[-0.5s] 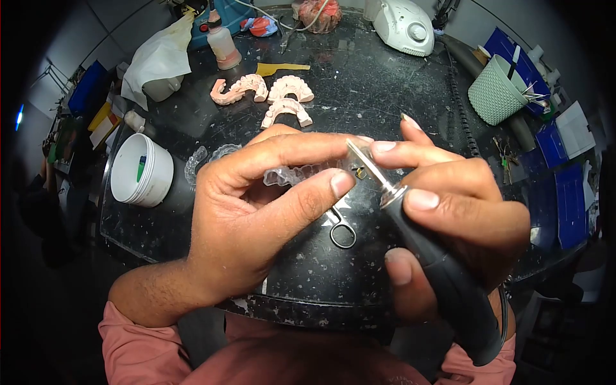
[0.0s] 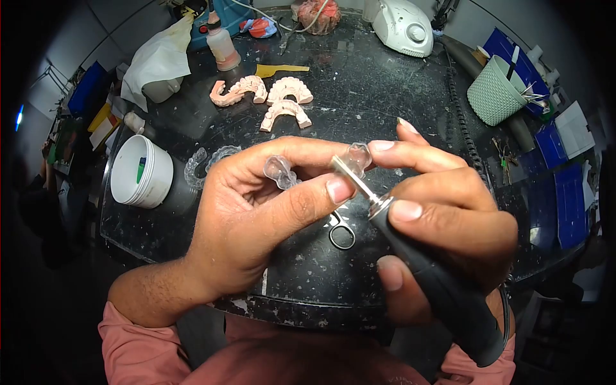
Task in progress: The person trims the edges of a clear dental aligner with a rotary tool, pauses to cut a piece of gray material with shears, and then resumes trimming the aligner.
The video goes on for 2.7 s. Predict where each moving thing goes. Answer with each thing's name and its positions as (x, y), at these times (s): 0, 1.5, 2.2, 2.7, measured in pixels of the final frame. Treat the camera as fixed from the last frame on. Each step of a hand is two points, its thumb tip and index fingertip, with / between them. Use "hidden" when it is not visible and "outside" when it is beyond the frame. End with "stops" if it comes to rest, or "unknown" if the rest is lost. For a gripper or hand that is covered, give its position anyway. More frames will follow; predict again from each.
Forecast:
clear dental aligner: (322, 166) (309, 173) (371, 211) (372, 213)
black rotary tool handpiece: (430, 269) (456, 273) (455, 239) (454, 237)
left hand: (333, 193)/(351, 163) (317, 183)/(342, 142) (354, 224)/(364, 160) (349, 222)/(365, 182)
right hand: (363, 291)/(410, 207) (386, 309)/(438, 207) (382, 213)/(420, 198) (378, 204)/(418, 188)

